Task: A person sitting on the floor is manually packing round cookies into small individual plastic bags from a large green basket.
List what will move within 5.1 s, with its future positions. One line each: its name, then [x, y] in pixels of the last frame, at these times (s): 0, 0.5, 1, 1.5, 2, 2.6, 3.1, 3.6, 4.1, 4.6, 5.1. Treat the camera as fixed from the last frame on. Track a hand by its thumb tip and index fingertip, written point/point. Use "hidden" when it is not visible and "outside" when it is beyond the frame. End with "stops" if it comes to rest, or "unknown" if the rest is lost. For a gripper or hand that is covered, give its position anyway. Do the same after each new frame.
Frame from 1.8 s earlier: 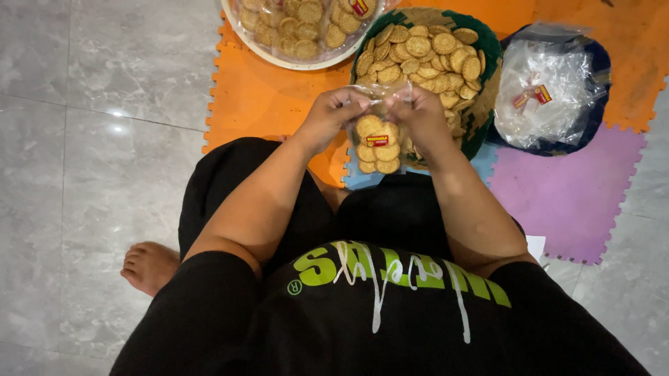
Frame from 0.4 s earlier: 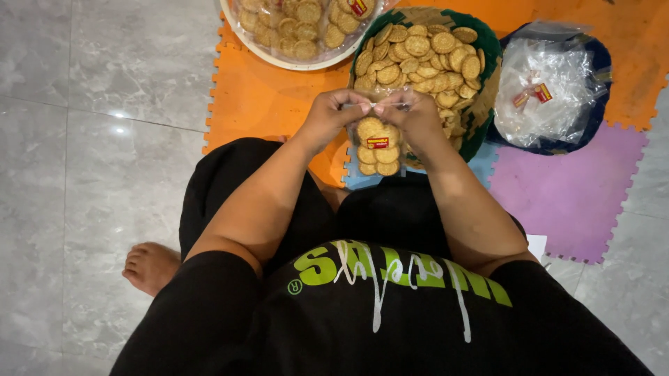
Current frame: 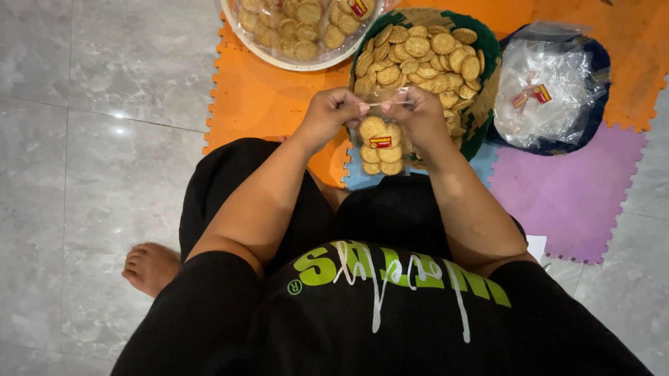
sealed clear bag of cookies: [380, 136] [377, 131] [373, 125] [374, 98] [301, 26] [321, 18] stops
clear zip bag with red label: [542, 92] [542, 92] [542, 92] [542, 92] [542, 92] [542, 92] [542, 92] [560, 86] [561, 79] [394, 94] [350, 121]
left hand: [366, 108]/[363, 108] [358, 101]/[358, 104] [349, 92]/[349, 96] [350, 100]/[349, 96] [277, 42]/[282, 41] [285, 39]/[284, 22] [289, 44]/[274, 15] [275, 49]/[264, 23] [350, 139]/[361, 127] [328, 78]/[357, 75] [306, 72]/[372, 82]
right hand: [379, 106]/[388, 103] [395, 99]/[406, 102] [402, 92]/[407, 101] [420, 78]/[419, 81] [384, 120]/[382, 111] [392, 131]/[389, 119] [544, 79]/[588, 62] [533, 112]/[592, 84] [565, 100]/[588, 98] [401, 109]/[417, 84] [368, 138]/[376, 102]

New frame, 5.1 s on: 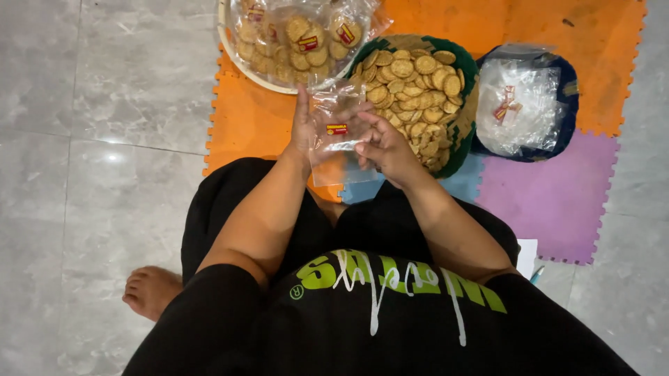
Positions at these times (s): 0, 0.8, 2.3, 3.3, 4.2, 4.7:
clear zip bag with red label: [338, 131] [348, 145] [354, 158] [320, 112] [344, 151] [348, 170]
round golden cookie: hidden hidden hidden hidden [391, 94] [357, 158]
left hand: [295, 88]/[357, 95] [330, 99]/[372, 102] [373, 140]/[377, 124] [291, 81]/[326, 73] [339, 107]/[358, 126] [362, 142]/[369, 138]
right hand: [357, 147]/[362, 114] [357, 136]/[371, 101] [375, 153]/[384, 149] [366, 140]/[360, 124] [398, 102]/[405, 92] [373, 163]/[370, 150]

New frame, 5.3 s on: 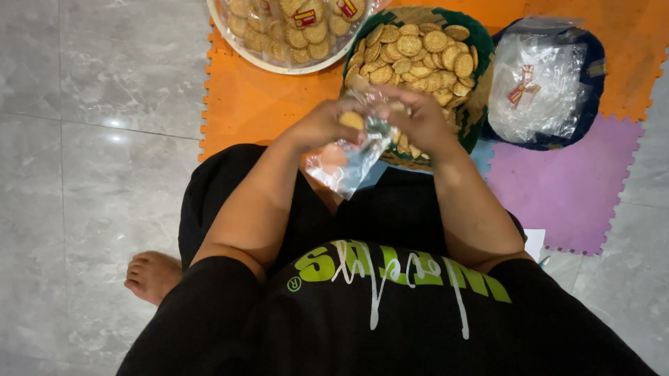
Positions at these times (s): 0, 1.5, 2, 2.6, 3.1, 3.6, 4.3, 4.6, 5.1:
clear zip bag with red label: [350, 146] [342, 111] [345, 117] [347, 134] [348, 136] [346, 142] [356, 135] [357, 140] [355, 129]
round golden cookie: [351, 121] [331, 97] [337, 103] [343, 121] [345, 124] [345, 124] [356, 117] [351, 131] [341, 126]
round golden cookie: hidden hidden hidden [400, 75] [382, 102] [367, 127] [369, 128] [363, 143] [355, 135]
left hand: [368, 146]/[374, 120] [348, 109]/[349, 82] [352, 116]/[353, 93] [348, 134]/[361, 116] [352, 135]/[361, 112] [353, 137]/[361, 113] [352, 135]/[355, 116] [353, 143]/[360, 123] [347, 130]/[357, 119]
right hand: [377, 115]/[376, 90] [360, 147]/[357, 132] [369, 126]/[375, 124] [410, 82]/[415, 65] [385, 104]/[388, 82] [376, 125]/[370, 113] [382, 128]/[383, 116] [378, 141]/[376, 130] [438, 69]/[446, 61]

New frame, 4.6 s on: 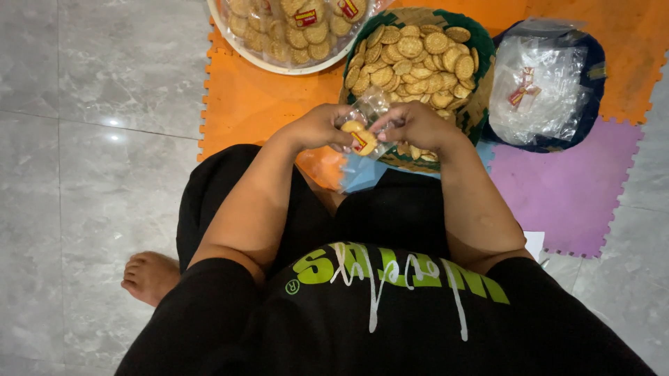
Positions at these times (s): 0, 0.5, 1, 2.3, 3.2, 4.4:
clear zip bag with red label: [358, 140] [356, 128] [353, 130] [351, 136] [347, 148] [353, 142]
round golden cookie: [352, 131] [342, 126] [344, 126] [342, 128] [338, 147] [341, 145]
round golden cookie: [364, 143] [356, 135] [357, 137] [353, 137] [351, 152] [355, 148]
round golden cookie: hidden hidden hidden [382, 109] [358, 123] [361, 122]
left hand: [354, 142]/[361, 122] [348, 130]/[358, 119] [349, 137]/[361, 119] [358, 136]/[362, 116] [358, 149]/[360, 126] [355, 153]/[366, 119]
right hand: [379, 141]/[377, 129] [440, 68]/[447, 60] [467, 71]/[471, 57] [388, 110]/[390, 96] [374, 134]/[368, 111] [372, 124]/[375, 109]

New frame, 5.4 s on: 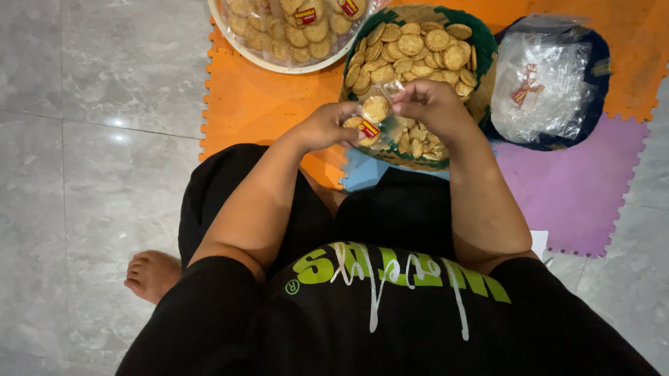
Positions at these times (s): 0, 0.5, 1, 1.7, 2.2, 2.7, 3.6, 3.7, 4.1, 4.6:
clear zip bag with red label: [367, 129] [366, 132] [366, 137] [365, 140] [370, 134] [344, 95] [339, 92] [343, 94] [356, 111] [361, 120]
round golden cookie: [353, 127] [352, 128] [353, 133] [352, 135] [355, 146] [329, 112] [330, 113] [332, 115] [341, 129] [343, 136]
round golden cookie: [367, 134] [365, 134] [365, 141] [365, 145] [369, 145] [344, 107] [343, 105] [345, 107] [354, 125] [357, 132]
round golden cookie: [375, 109] [377, 115] [379, 124] [376, 124] [372, 120] [334, 81] [332, 77] [335, 79] [350, 100] [357, 108]
left hand: [364, 136]/[367, 116] [362, 134]/[362, 114] [361, 143]/[368, 122] [362, 146]/[367, 132] [372, 141]/[373, 129] [339, 102]/[344, 88] [338, 96]/[341, 85] [341, 99]/[344, 91] [354, 121]/[355, 108] [358, 129]/[360, 116]
right hand: [390, 113]/[393, 101] [387, 131]/[388, 106] [391, 133]/[385, 118] [391, 134]/[382, 113] [384, 125]/[387, 106] [439, 79]/[438, 70] [466, 75]/[470, 68] [455, 91]/[455, 82] [438, 97]/[446, 77] [437, 76]/[440, 63]

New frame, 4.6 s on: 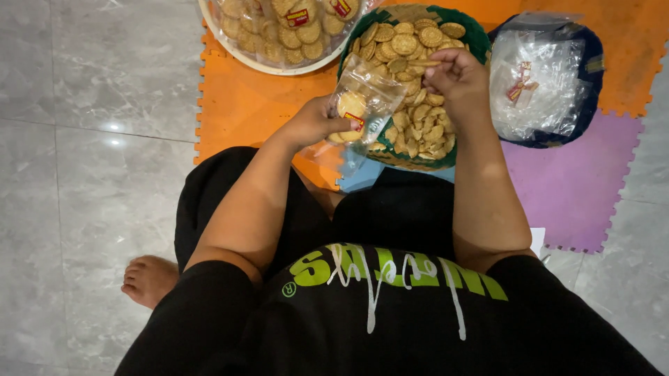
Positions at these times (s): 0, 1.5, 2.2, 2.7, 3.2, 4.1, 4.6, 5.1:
clear zip bag with red label: [355, 118] [356, 128] [360, 132] [357, 128] [356, 136] [357, 126] stops
round golden cookie: [338, 134] [338, 141] [340, 142] [340, 141] [333, 152] [329, 152] stops
round golden cookie: [351, 129] [351, 140] [353, 141] [353, 139] [347, 150] [341, 148] stops
round golden cookie: [351, 106] [356, 116] [358, 118] [356, 114] [355, 125] [345, 123] stops
round golden cookie: [424, 64] [382, 106] [385, 112] [376, 117] [365, 138] [358, 135] stops
left hand: [352, 127]/[354, 114] [356, 134]/[357, 122] [361, 136]/[361, 125] [357, 137]/[360, 119] [360, 143]/[363, 128] [354, 139]/[361, 121] [349, 133]/[359, 115] [350, 134]/[361, 119]
right hand: [431, 72]/[433, 58] [392, 103]/[389, 94] [386, 118]/[387, 112] [382, 113]/[384, 100] [382, 138]/[376, 125] [403, 89]/[401, 86] [426, 89]/[436, 73] [418, 74]/[428, 54]

